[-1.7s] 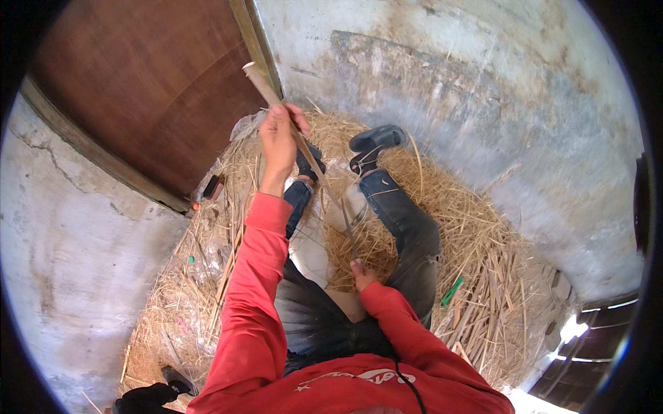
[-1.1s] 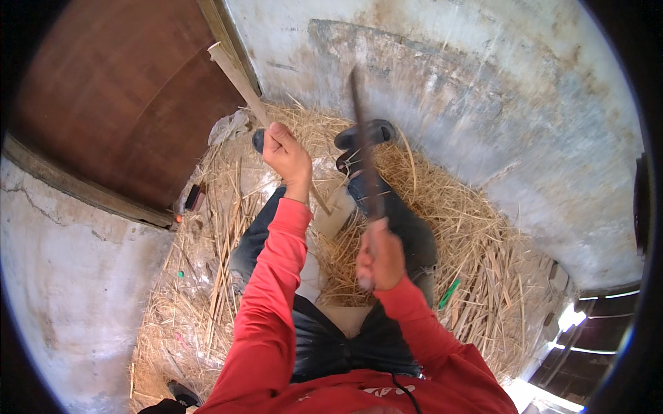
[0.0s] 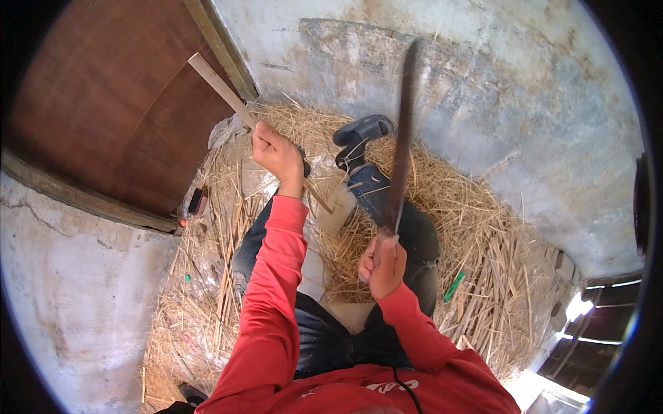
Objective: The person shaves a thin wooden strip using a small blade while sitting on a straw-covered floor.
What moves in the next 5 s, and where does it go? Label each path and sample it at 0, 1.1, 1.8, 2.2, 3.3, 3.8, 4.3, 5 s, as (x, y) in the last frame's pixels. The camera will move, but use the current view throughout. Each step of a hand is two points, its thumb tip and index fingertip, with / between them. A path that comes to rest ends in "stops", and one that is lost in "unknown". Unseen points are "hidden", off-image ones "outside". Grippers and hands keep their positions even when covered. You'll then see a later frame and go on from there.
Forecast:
thin wooden strip: (259, 130) (227, 212) (264, 253) (252, 216) (288, 280) (292, 302) (286, 309) (307, 289)
machete with wooden handle: (401, 160) (399, 235) (485, 295) (424, 250) (203, 334) stops
left hand: (259, 123)/(277, 135) (214, 209)/(227, 201) (205, 308)/(209, 295) (190, 313)/(196, 296) (235, 328)/(242, 320) (266, 361)/(283, 364) (285, 317)/(277, 309) (303, 305)/(304, 301)
right hand: (383, 239)/(372, 261) (399, 275)/(392, 282) (475, 306)/(476, 317) (417, 289)/(422, 279) (433, 260)/(432, 258) (454, 277)/(469, 281) (450, 289)/(456, 295) (477, 282)/(477, 288)

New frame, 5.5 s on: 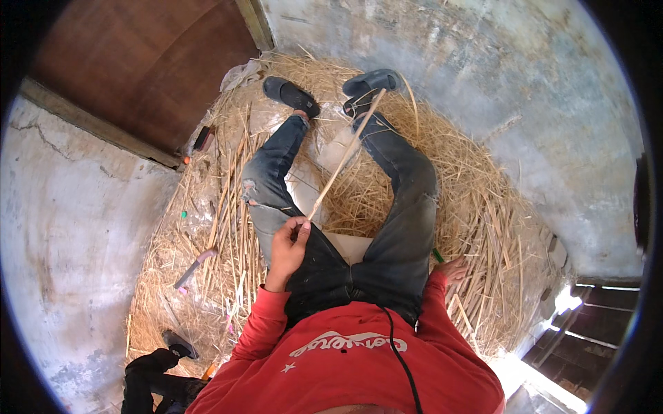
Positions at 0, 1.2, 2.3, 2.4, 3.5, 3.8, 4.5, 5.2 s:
thin wooden strip: (315, 208) (335, 176) (307, 188) (314, 174) (324, 189) (315, 236) (329, 187) (310, 194)
green utility knife: (438, 257) (448, 192) (471, 94) (407, 130) (343, 185) (472, 110) (352, 187) (393, 139)
left hand: (307, 224)/(308, 224) (325, 202)/(329, 191) (298, 216)/(297, 203) (311, 196)/(310, 186) (320, 208)/(326, 198) (301, 256)/(312, 253) (318, 209)/(326, 219) (298, 218)/(315, 223)
right hand: (444, 262)/(457, 258) (437, 196)/(434, 191) (465, 100)/(462, 115) (407, 138)/(411, 142) (344, 189)/(355, 184) (468, 114)/(467, 129) (346, 193)/(360, 189) (397, 147)/(401, 152)

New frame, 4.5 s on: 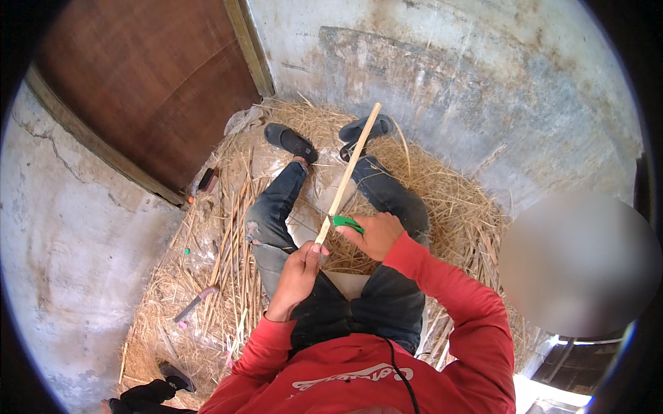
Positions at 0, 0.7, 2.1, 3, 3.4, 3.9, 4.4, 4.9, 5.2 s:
thin wooden strip: (326, 226) (309, 233) (328, 220) (322, 232) (328, 246) (325, 232) (314, 220) (308, 224) (312, 230)
green utility knife: (346, 223) (388, 181) (350, 223) (394, 182) (369, 190) (428, 181) (393, 282) (411, 307) (411, 308)
left hand: (317, 245)/(324, 255) (299, 254)/(314, 260) (320, 241)/(326, 226) (315, 255)/(316, 242) (327, 262)/(326, 249) (310, 254)/(323, 250) (301, 244)/(317, 241) (297, 252)/(315, 250) (299, 255)/(318, 253)
right hand: (342, 231)/(355, 227) (386, 188)/(391, 192) (344, 231)/(353, 231) (392, 190)/(398, 195) (366, 194)/(373, 201) (412, 183)/(416, 186) (389, 295)/(398, 287) (408, 312)/(409, 300) (411, 308)/(412, 299)

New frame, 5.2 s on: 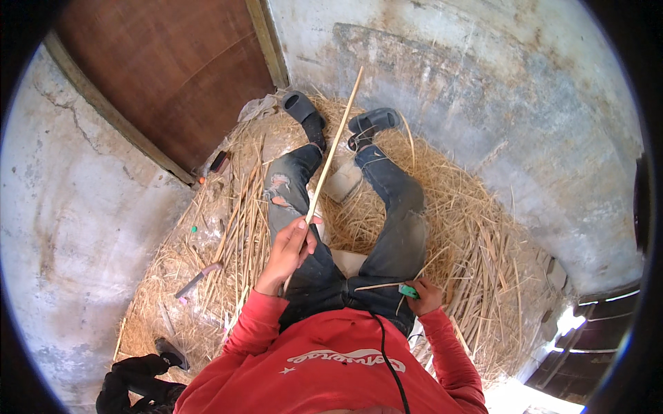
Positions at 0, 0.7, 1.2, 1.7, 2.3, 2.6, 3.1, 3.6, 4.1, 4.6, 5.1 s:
thin wooden strip: (316, 199) (309, 209) (331, 209) (319, 141) (350, 116) (359, 136) (348, 133) (349, 124) (361, 145) (352, 127) (349, 143)
green utility knife: (408, 291) (438, 286) (489, 304) (448, 124) (369, 115) (410, 91) (371, 127) (439, 99) (421, 91) (394, 116) (393, 102)
left hand: (302, 221)/(320, 221) (294, 230)/(316, 232) (319, 230)/(335, 221) (316, 147)/(331, 142) (352, 111)/(358, 104) (362, 137)/(367, 127) (349, 141)/(352, 130) (346, 137)/(351, 121) (361, 152)/(370, 138) (347, 136)/(356, 124) (346, 148)/(355, 138)
right hand: (408, 291)/(409, 282) (428, 284)/(435, 284) (481, 300)/(488, 299) (436, 130)/(438, 133) (364, 117)/(374, 131) (407, 91)/(415, 113) (371, 130)/(380, 139) (435, 103)/(437, 121) (415, 98)/(421, 117) (387, 118)/(393, 131) (390, 109)/(395, 121)

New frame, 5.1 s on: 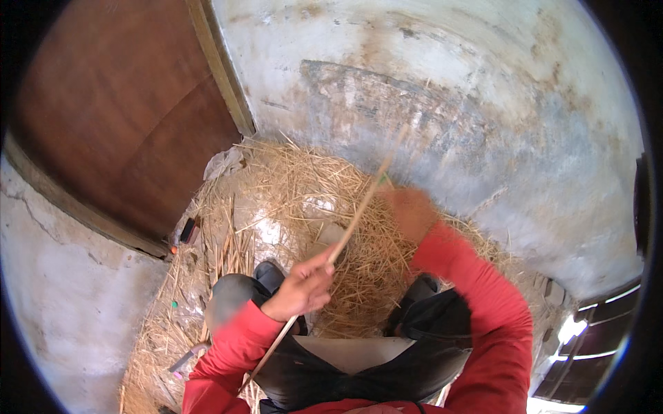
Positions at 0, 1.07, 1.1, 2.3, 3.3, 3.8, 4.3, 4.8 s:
thin wooden strip: (334, 258) (341, 239) (339, 239) (331, 237) (324, 249) (332, 251) (325, 260) (324, 268)
green utility knife: (385, 179) (363, 235) (362, 234) (359, 234) (461, 171) (358, 242) (345, 250) (363, 217)
left hand: (331, 269)/(341, 245) (342, 247)/(347, 228) (342, 248)/(346, 228) (330, 232)/(345, 223) (321, 259)/(337, 248) (342, 252)/(350, 241) (336, 262)/(344, 257) (329, 275)/(339, 271)
right hand: (382, 194)/(388, 203) (357, 244)/(369, 246) (356, 244)/(369, 245) (351, 242)/(364, 248) (456, 172)/(457, 185) (352, 250)/(369, 258) (340, 258)/(358, 263) (356, 227)/(369, 235)

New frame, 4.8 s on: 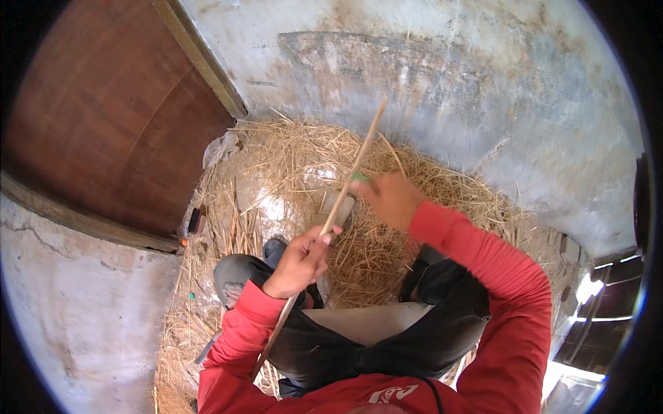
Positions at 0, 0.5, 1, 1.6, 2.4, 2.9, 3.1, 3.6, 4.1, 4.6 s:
thin wooden strip: (324, 233) (325, 216) (335, 222) (334, 223) (332, 219) (330, 221) (322, 217) (326, 215) (340, 240) (322, 214)
green utility knife: (360, 177) (429, 132) (386, 144) (451, 115) (348, 217) (448, 116) (394, 151) (348, 202) (434, 112) (392, 158)
left hand: (329, 240)/(341, 236) (325, 224)/(341, 217) (337, 232)/(347, 223) (329, 242)/(343, 232) (336, 230)/(344, 213) (326, 241)/(337, 225) (326, 228)/(332, 208) (335, 222)/(334, 201) (346, 249)/(351, 230) (335, 221)/(334, 198)
right hand: (353, 188)/(370, 196) (422, 138)/(428, 145) (375, 149)/(391, 165) (450, 119)/(454, 136) (343, 226)/(353, 226) (447, 119)/(452, 135) (388, 157)/(396, 162) (342, 211)/(361, 210) (438, 116)/(446, 126) (385, 162)/(393, 166)

